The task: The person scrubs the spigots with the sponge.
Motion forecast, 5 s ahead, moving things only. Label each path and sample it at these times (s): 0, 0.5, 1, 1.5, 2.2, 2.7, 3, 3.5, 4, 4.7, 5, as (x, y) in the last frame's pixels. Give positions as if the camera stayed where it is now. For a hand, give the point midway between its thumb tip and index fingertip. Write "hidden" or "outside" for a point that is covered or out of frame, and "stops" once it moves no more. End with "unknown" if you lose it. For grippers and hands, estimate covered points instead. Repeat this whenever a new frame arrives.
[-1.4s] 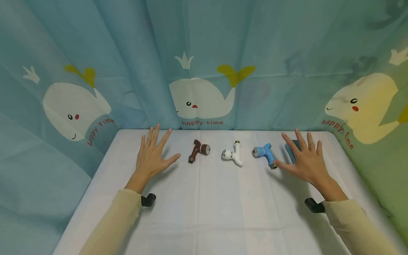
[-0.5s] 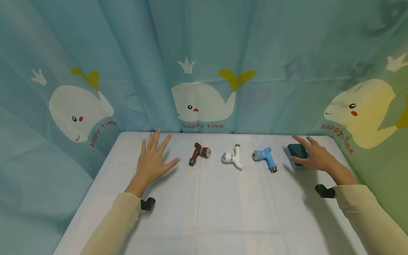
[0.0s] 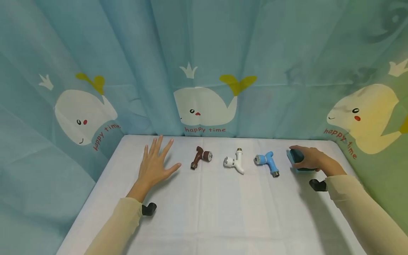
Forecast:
blue spigot: (268, 160) (268, 160) (268, 160) (274, 168) (256, 152) (238, 156) (239, 155) (236, 158) (233, 158) (233, 162) (232, 164)
two-tone blue sponge: (298, 159) (308, 160) (315, 160) (319, 164) (308, 160) (278, 157) (254, 161) (252, 159) stops
left hand: (175, 153) (211, 148) (270, 159) (276, 167) (260, 151) (239, 155) (239, 154) (237, 156) (233, 157) (233, 163) (232, 165)
right hand: (293, 158) (303, 157) (310, 156) (312, 160) (304, 156) (278, 152) (250, 157) (245, 158) (246, 159) (246, 160) (245, 163)

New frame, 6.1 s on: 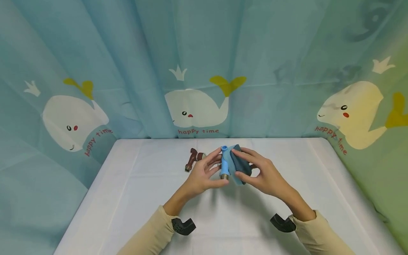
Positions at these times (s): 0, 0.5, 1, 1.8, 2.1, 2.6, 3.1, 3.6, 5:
two-tone blue sponge: (239, 164) (238, 169) (239, 163) (237, 167) (239, 168) (240, 164) (240, 157) (240, 151) (239, 164)
left hand: (224, 163) (225, 167) (224, 168) (224, 169) (227, 170) (226, 167) (228, 170) (229, 170) (227, 166)

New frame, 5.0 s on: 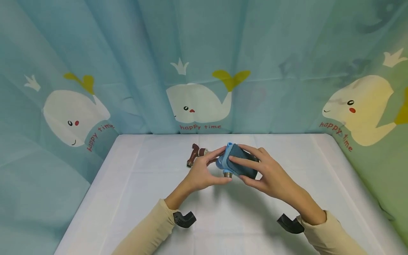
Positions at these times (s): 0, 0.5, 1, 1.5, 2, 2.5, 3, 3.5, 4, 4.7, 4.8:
two-tone blue sponge: (242, 161) (243, 146) (242, 150) (243, 159) (241, 161) (244, 162) (253, 156) (253, 159) (253, 159) (236, 157) (239, 154)
left hand: (229, 163) (230, 166) (224, 156) (224, 156) (228, 162) (227, 162) (220, 157) stops
right hand: (236, 167) (237, 156) (238, 155) (237, 162) (239, 160) (239, 161) (250, 156) (250, 158) (249, 159) (233, 159) (234, 158)

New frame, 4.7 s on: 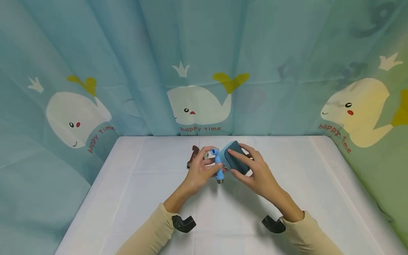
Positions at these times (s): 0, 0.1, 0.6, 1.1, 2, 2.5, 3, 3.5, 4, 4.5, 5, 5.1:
blue spigot: (218, 162) (220, 160) (220, 159) (215, 157) (219, 161) (221, 160) (220, 159) (222, 157) (220, 154) (221, 152) (217, 151) (217, 150)
two-tone blue sponge: (236, 158) (239, 155) (247, 154) (251, 157) (252, 158) (234, 162) (237, 161) (238, 152) (235, 156) (237, 154) (235, 152) (233, 154)
left hand: (220, 158) (220, 157) (219, 156) (215, 154) (217, 156) (222, 161) (220, 157) (222, 155) (220, 153) (220, 151) (216, 150) (216, 149)
right hand: (233, 160) (234, 159) (243, 156) (248, 158) (249, 160) (233, 162) (232, 161) (235, 157) (231, 156) (235, 153) (231, 154) (230, 154)

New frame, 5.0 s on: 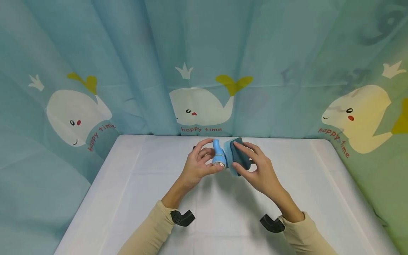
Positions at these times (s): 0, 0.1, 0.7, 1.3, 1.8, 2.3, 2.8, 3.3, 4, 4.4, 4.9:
blue spigot: (219, 154) (219, 153) (214, 149) (222, 155) (221, 160) (223, 162) (220, 165) (220, 165) (227, 171) (226, 172) (222, 167)
left hand: (218, 153) (218, 152) (214, 148) (221, 155) (222, 159) (222, 157) (221, 158) (222, 159) (226, 173) (225, 176) (224, 168)
right hand: (233, 157) (231, 157) (230, 156) (233, 154) (235, 158) (233, 157) (231, 161) (230, 161) (242, 152) (242, 155) (234, 163)

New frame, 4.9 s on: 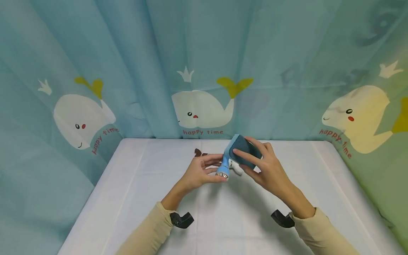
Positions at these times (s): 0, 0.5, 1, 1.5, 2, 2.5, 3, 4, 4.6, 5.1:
blue spigot: (224, 167) (223, 162) (221, 161) (222, 163) (220, 156) (217, 152) (215, 150) (214, 156) (220, 166) (219, 166)
two-tone blue sponge: (243, 152) (243, 151) (237, 164) (241, 169) (236, 162) (240, 161) (234, 163) (240, 157) (245, 163) (243, 162)
left hand: (225, 168) (223, 162) (221, 160) (222, 162) (219, 155) (214, 150) (213, 148) (211, 153) (221, 163) (222, 167)
right hand: (235, 163) (238, 159) (235, 162) (235, 164) (233, 162) (244, 155) (238, 155) (234, 156) (240, 160) (240, 160)

